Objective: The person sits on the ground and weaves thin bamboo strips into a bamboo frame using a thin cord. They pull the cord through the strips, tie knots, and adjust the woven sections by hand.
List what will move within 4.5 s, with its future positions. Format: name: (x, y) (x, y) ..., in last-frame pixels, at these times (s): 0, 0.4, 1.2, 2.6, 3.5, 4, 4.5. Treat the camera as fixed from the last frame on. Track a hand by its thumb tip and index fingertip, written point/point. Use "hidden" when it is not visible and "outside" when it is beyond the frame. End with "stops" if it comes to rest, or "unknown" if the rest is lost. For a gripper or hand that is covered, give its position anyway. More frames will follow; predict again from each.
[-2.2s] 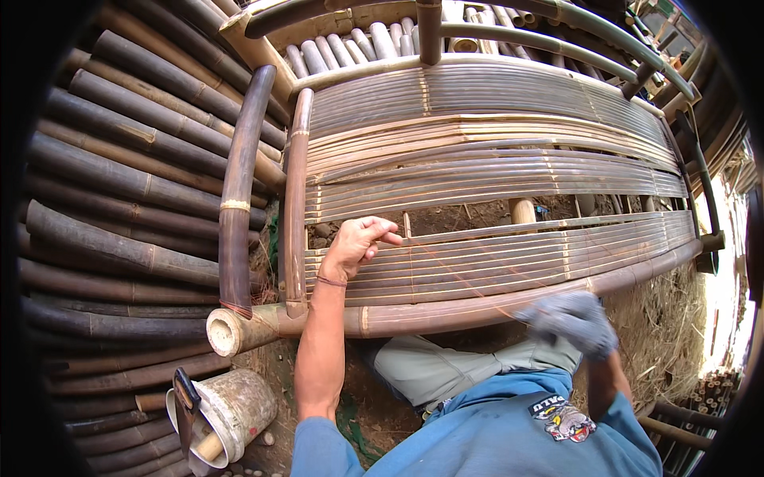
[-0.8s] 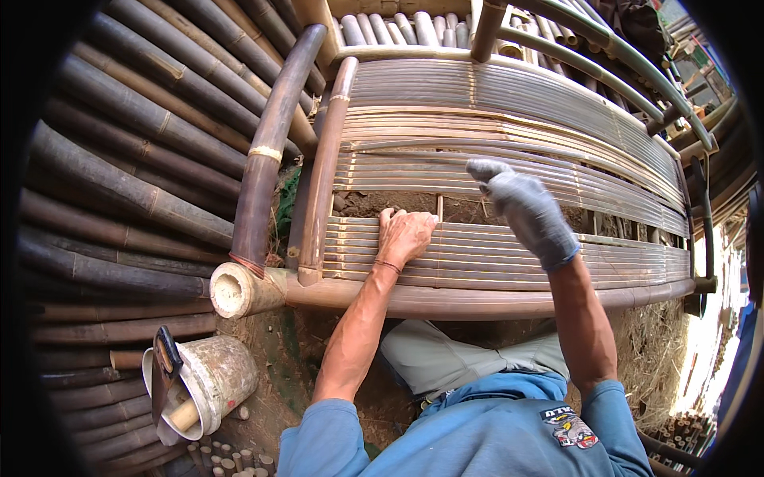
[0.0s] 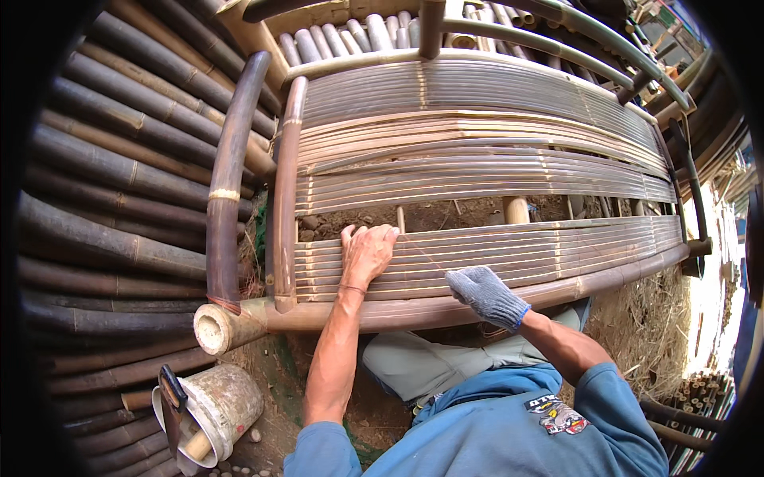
thin orange cord: (430, 259) (454, 295) (448, 275) stops
thin orange cord: hidden (560, 246) (621, 300) (558, 219) (642, 275) (627, 246) (567, 259)
left hand: (393, 230)/(390, 236) (422, 228)/(423, 217) (597, 299)/(590, 294) (564, 211)/(561, 216) (566, 215)/(576, 201) (594, 173)/(586, 175) unknown
right hand: (445, 290)/(452, 290) (536, 343)/(536, 334) (688, 317)/(683, 324) (568, 225)/(565, 211) (711, 373)/(704, 375) (656, 357)/(653, 363) (656, 370)/(652, 378)

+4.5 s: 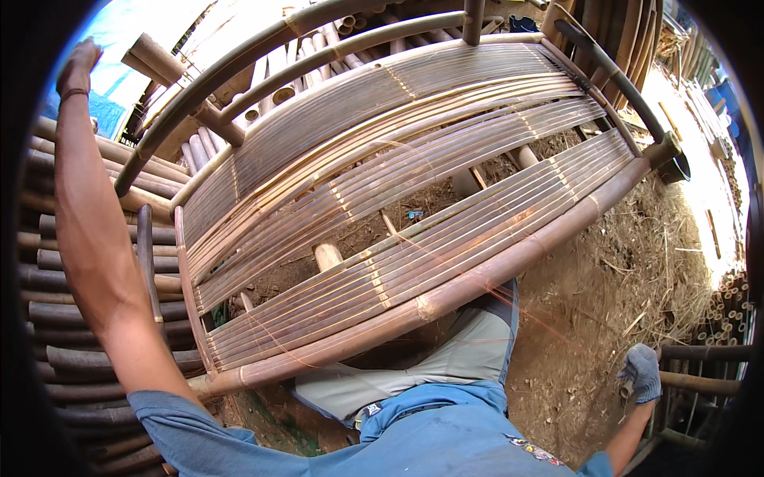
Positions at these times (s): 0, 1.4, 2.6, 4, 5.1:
thin orange cord: (448, 262) (461, 307) (402, 241) (431, 260) (459, 290)
thin orange cord: (517, 227) (517, 227) (517, 227) (517, 227) (521, 170)
right hand: (628, 350)/(626, 361) (670, 355)/(669, 353) (433, 246)/(441, 257) (481, 291)/(475, 287) (552, 146)/(538, 163)

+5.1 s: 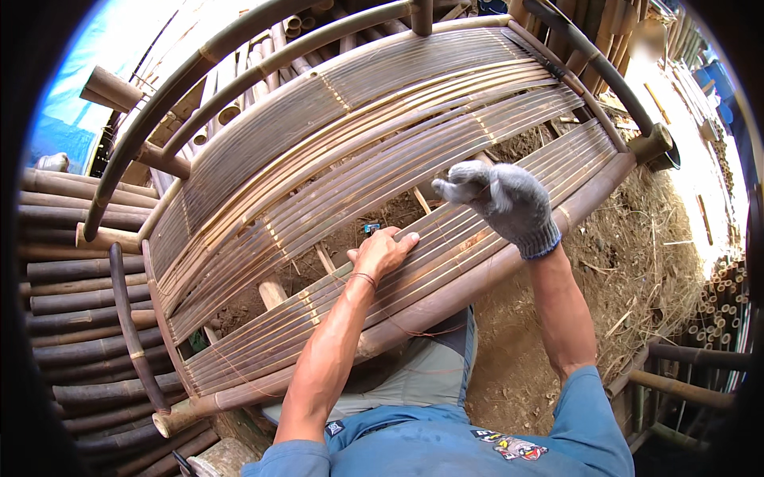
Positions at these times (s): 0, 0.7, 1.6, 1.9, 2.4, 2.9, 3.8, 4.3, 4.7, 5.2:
thin orange cord: (439, 221) (435, 235) (449, 197) (429, 222) (430, 225) (432, 218) (528, 247) (447, 226) (457, 236) (451, 240)
left hand: (418, 235)/(398, 235) (416, 238)/(400, 229) (380, 225)/(389, 219) (418, 216)/(414, 217) (418, 219)/(417, 219) (419, 218)/(414, 217) (414, 204)/(406, 214) (421, 220)/(417, 225) (427, 242)/(414, 203) (428, 250)/(424, 214)
right hand: (498, 170)/(477, 193) (448, 263)/(450, 260) (562, 143)/(562, 150) (434, 207)/(435, 207) (431, 208)/(430, 207) (448, 207)/(446, 198) (717, 345)/(718, 336) (466, 243)/(482, 225) (476, 267)/(483, 253) (474, 278)/(476, 277)

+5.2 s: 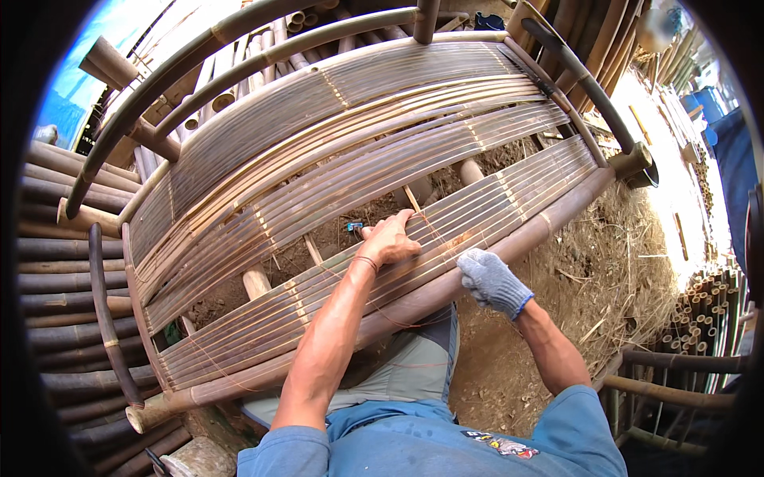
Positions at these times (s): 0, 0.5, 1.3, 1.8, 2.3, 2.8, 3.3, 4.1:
thin orange cord: (442, 236) (430, 204) (446, 224) (425, 267) stops
left hand: (414, 248)/(411, 214) (418, 251)/(411, 216) (439, 259)/(412, 217) (349, 337)/(345, 319) (316, 473)/(319, 474) outside (393, 460)/(396, 452) (355, 462)/(352, 456)
right hand: (459, 276)/(461, 275) (478, 157)/(481, 177) (479, 252)/(486, 256) (553, 306)/(559, 304) (447, 435)/(453, 422) (420, 409)/(428, 393) (435, 418)/(443, 403) (376, 380)/(381, 360)

